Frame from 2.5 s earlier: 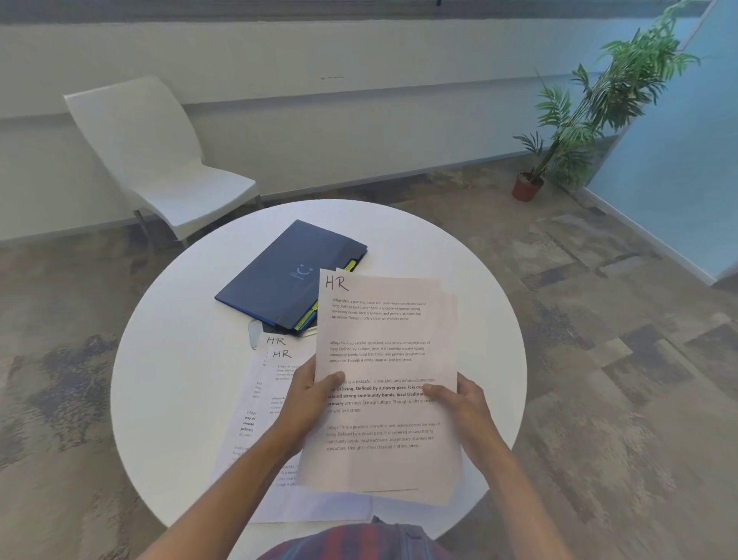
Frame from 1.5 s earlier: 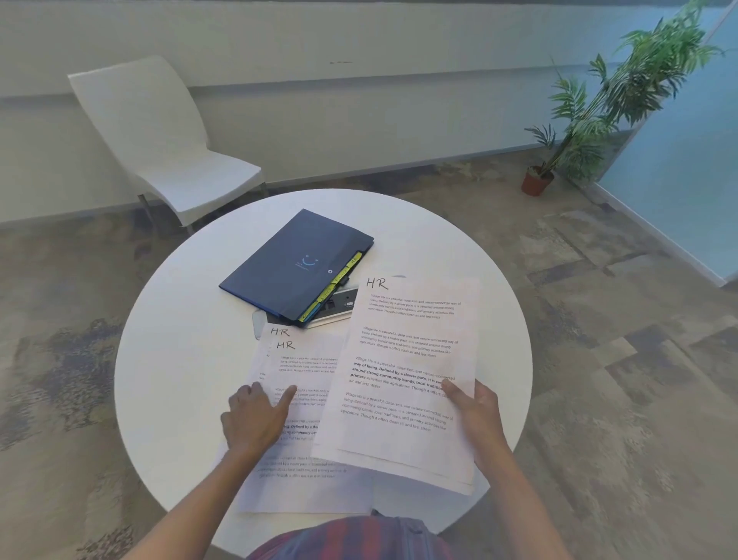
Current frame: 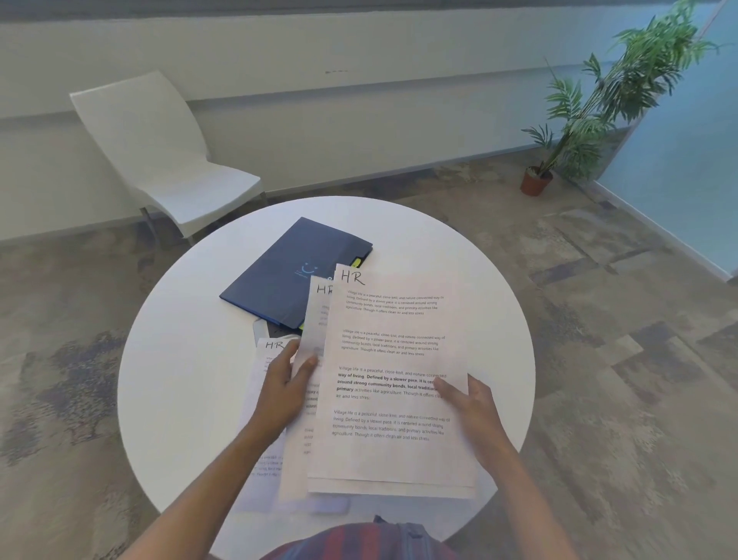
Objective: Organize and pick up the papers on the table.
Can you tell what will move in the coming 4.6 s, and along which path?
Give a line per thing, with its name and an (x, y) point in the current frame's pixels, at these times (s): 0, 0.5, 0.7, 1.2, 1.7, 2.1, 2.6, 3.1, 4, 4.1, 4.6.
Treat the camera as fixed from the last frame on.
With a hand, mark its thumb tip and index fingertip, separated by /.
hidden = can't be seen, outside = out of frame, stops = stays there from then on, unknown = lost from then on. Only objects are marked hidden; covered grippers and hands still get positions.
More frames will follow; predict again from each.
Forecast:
stack of printed papers marked HR: (395, 375) (382, 359) (377, 356) (379, 349) (376, 362) (373, 360) (376, 363) (376, 372) (379, 368) (389, 367) (400, 366)
printed sheet marked HR: (268, 456) (268, 456) (268, 456) (268, 456) (268, 456) (268, 456) (268, 456) (268, 456) (268, 456) (268, 456) (289, 433)
left hand: (316, 353)/(323, 343) (321, 321)/(345, 329) (336, 354)/(342, 340) (346, 344)/(350, 334) (344, 340)/(344, 326) (343, 340)/(339, 322) (346, 353)/(343, 335) (346, 366)/(342, 352) (289, 349)/(298, 377) (281, 372)/(269, 396) (285, 426)/(241, 415)
right hand: (436, 380)/(428, 371) (425, 363)/(416, 355) (422, 363)/(433, 333) (413, 353)/(411, 346) (414, 347)/(414, 338) (413, 344)/(413, 336) (414, 354)/(415, 346) (407, 370)/(409, 360) (422, 375)/(415, 375) (429, 376)/(423, 374) (438, 376)/(434, 373)

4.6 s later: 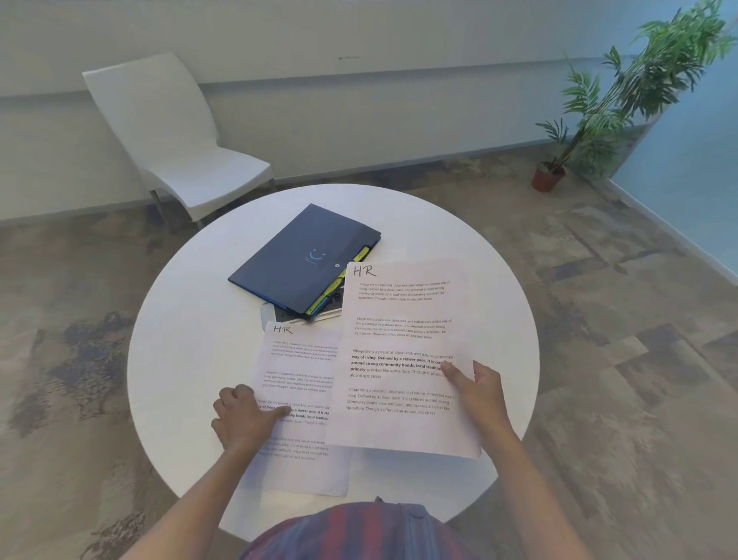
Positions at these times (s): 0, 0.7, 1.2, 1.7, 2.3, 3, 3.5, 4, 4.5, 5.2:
stack of printed papers marked HR: (406, 352) (402, 364) (396, 346) (394, 328) (397, 332) (383, 347) (380, 352) (339, 296) (375, 304) (363, 350)
printed sheet marked HR: (301, 405) (307, 408) (323, 355) hidden hidden hidden hidden hidden hidden hidden
left hand: (290, 408)/(247, 395) (274, 404)/(268, 398) (323, 343)/(326, 324) (330, 306)/(354, 308) (351, 339)/(359, 327) (355, 319)/(358, 303) (354, 328)/(353, 317) (294, 300)/(290, 285) (288, 305)/(285, 281) (304, 354)/(306, 347)
right hand: (444, 363)/(439, 361) (440, 373)/(436, 366) (442, 359)/(439, 354) (444, 346)/(439, 340) (428, 338)/(425, 328) (417, 327)/(421, 323) (413, 345)/(416, 339) (424, 353)/(424, 346) (431, 345)/(430, 341) (420, 364)/(423, 360)

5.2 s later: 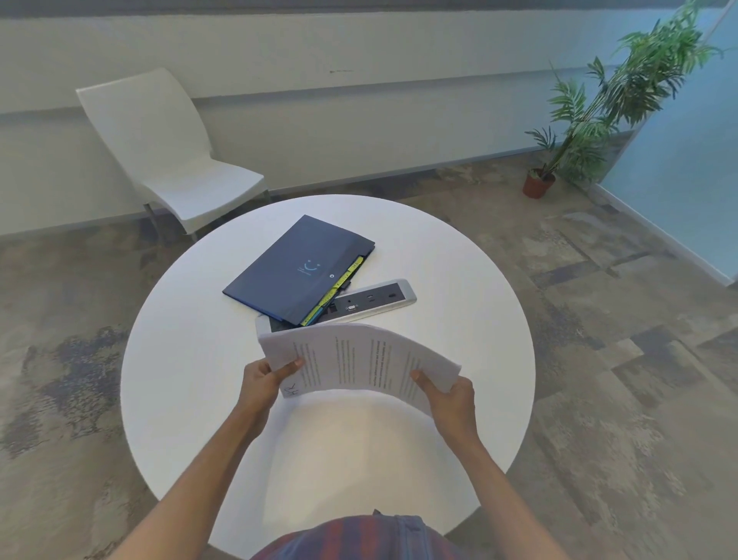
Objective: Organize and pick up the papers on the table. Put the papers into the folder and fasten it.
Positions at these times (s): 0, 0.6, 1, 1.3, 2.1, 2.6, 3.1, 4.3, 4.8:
stack of printed papers marked HR: (359, 360) (363, 347) (373, 360) (375, 342) (364, 357) (371, 354) (378, 354) (404, 324) (410, 317)
dark blue folder with yellow tabs: (299, 270) (299, 270) (299, 270) (299, 270) (299, 270) (299, 270) (299, 270) (319, 221) (321, 230)
left hand: (300, 366)/(301, 359) (305, 309)/(308, 319) (329, 296)/(349, 300) (318, 283)/(267, 246) (332, 359)/(335, 348) (334, 343)/(340, 338) (333, 358)/(339, 342) (315, 299)/(310, 298) (330, 294)/(313, 273)
right hand: (416, 374)/(419, 369) (422, 341)/(425, 327) (399, 332)/(397, 335) (414, 320)/(413, 332) (396, 367)/(394, 363) (412, 347)/(407, 342) (418, 346)/(412, 340) (436, 343)/(432, 338) (438, 331)/(434, 327)

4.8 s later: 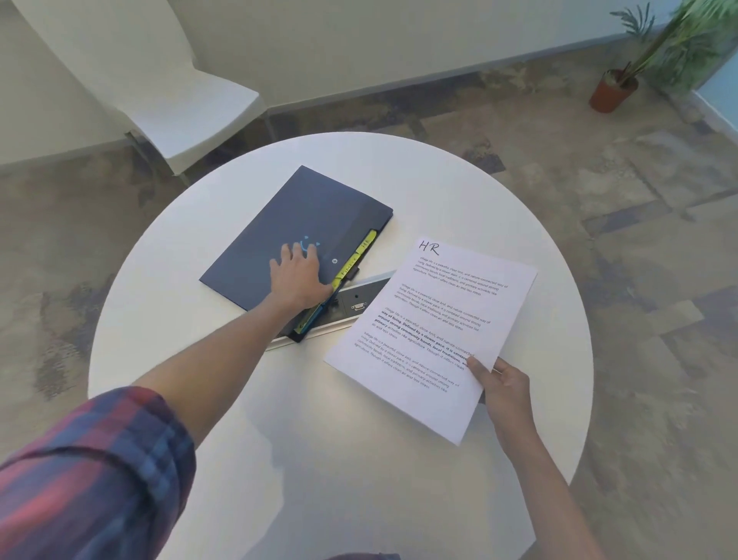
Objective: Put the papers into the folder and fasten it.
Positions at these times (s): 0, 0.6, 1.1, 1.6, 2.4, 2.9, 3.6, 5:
stack of printed papers marked HR: (434, 334) (421, 326) (390, 301) (364, 257) (360, 266) (373, 250) hidden hidden
dark blue folder with yellow tabs: (297, 248) (297, 246) (293, 241) (280, 249) (271, 260) (281, 286) (306, 311) outside
left hand: (332, 286)/(310, 255) (310, 256)/(313, 234) (302, 249)/(305, 252) (309, 254)/(317, 254) (310, 265)/(316, 267) (350, 277)/(346, 275) (376, 300)/(382, 269) (404, 449)/(344, 391)
right hand: (470, 359)/(465, 351) (457, 350)/(453, 341) (434, 326)/(428, 317) (398, 272)/(394, 271) (398, 279)/(402, 293) (361, 277)/(362, 291) (381, 312)/(375, 315) (415, 414)/(405, 414)

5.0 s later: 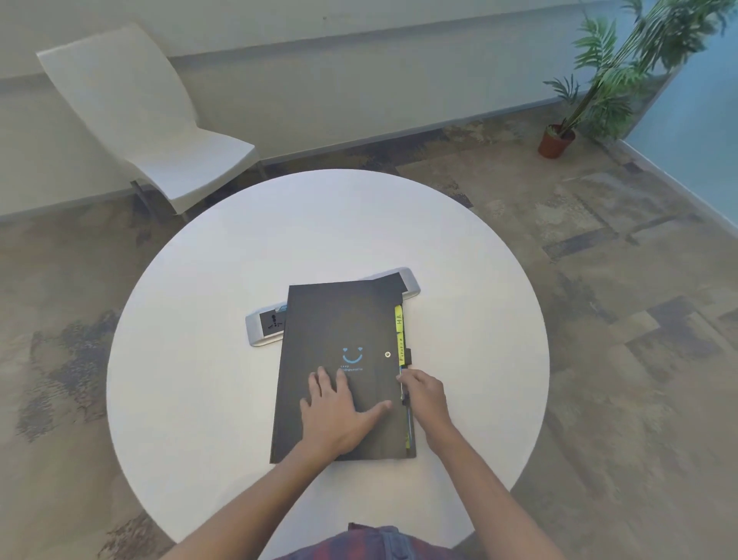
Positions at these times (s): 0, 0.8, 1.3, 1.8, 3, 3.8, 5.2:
dark blue folder with yellow tabs: (343, 368) (335, 369) (335, 369) (337, 370) (333, 367) (337, 368) (315, 255)
left hand: (392, 401)/(339, 367) (376, 399)/(359, 362) (374, 400)/(359, 368) (393, 408)/(366, 370) (383, 426)/(367, 369) (327, 399)/(287, 365) (305, 298)/(283, 270)
right hand: (400, 380)/(392, 380) (409, 371)/(402, 361) (376, 368)/(383, 359) (420, 363)/(418, 357) (384, 396)/(382, 370) (382, 393)/(385, 361) (351, 282)/(365, 260)

